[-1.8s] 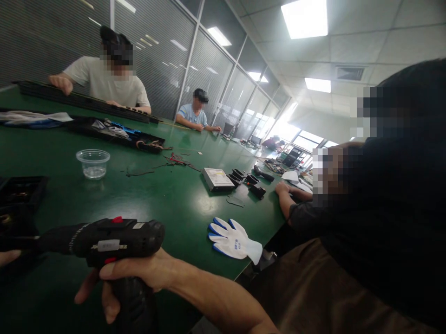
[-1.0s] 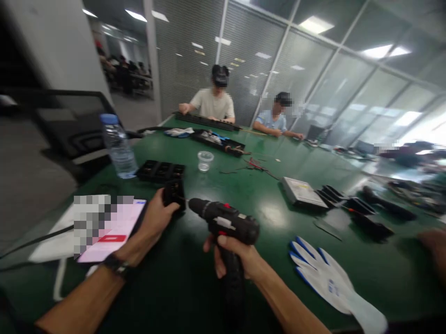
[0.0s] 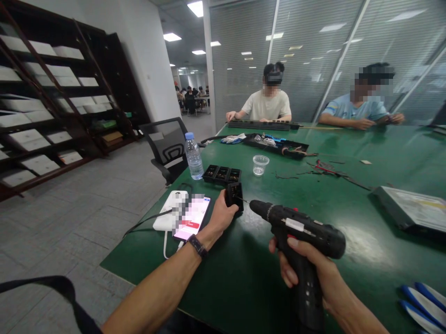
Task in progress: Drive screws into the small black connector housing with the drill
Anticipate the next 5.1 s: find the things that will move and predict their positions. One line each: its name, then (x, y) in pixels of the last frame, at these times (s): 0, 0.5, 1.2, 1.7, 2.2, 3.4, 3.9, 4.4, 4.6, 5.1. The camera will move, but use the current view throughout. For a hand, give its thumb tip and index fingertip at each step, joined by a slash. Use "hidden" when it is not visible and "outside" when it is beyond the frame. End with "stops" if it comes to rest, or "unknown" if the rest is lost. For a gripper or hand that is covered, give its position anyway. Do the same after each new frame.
black cordless drill: (298, 238) (291, 241) (294, 238) (296, 247) hidden (295, 247) (295, 245) (300, 238) (295, 241) (296, 240)
right hand: (288, 239)/(274, 250) (281, 246)/(271, 251) (288, 240)/(277, 244) (276, 257)/(268, 259) unknown

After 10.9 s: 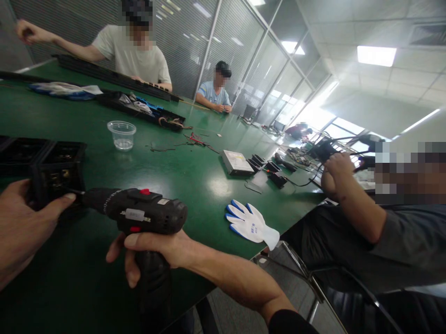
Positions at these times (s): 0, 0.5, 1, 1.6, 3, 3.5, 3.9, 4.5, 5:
black cordless drill: (143, 219) (143, 219) (139, 222) (142, 225) (148, 215) (148, 218) (149, 220) (149, 223) (153, 217)
right hand: (124, 249)/(113, 260) (120, 245)/(111, 261) (125, 247)/(111, 265) (122, 244)/(110, 262) (136, 230)/(116, 257) unknown

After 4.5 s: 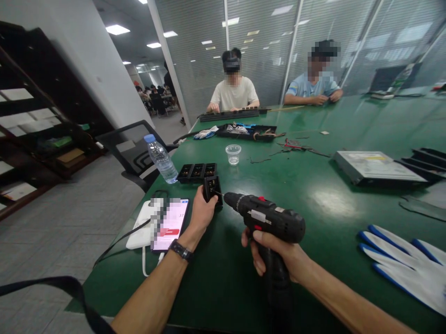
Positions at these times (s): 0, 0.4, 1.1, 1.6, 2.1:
right hand: (253, 234)/(246, 245) (261, 226)/(249, 239) (253, 237)/(246, 248) (255, 235)/(248, 246) (259, 227)/(251, 240)

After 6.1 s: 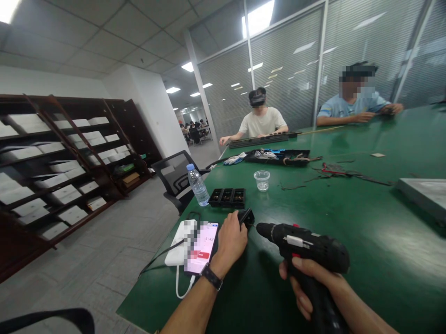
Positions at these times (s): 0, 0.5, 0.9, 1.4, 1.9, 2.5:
small black connector housing: (246, 219) (242, 215) stops
left hand: (243, 224)/(242, 213) (240, 219)/(236, 207) (242, 224)/(236, 208) (244, 221)/(234, 205) (247, 221)/(240, 212) (248, 221)/(241, 213)
right hand: (292, 259)/(284, 276) (294, 261)/(284, 280) (294, 270)/(284, 284) (291, 272)/(283, 284) stops

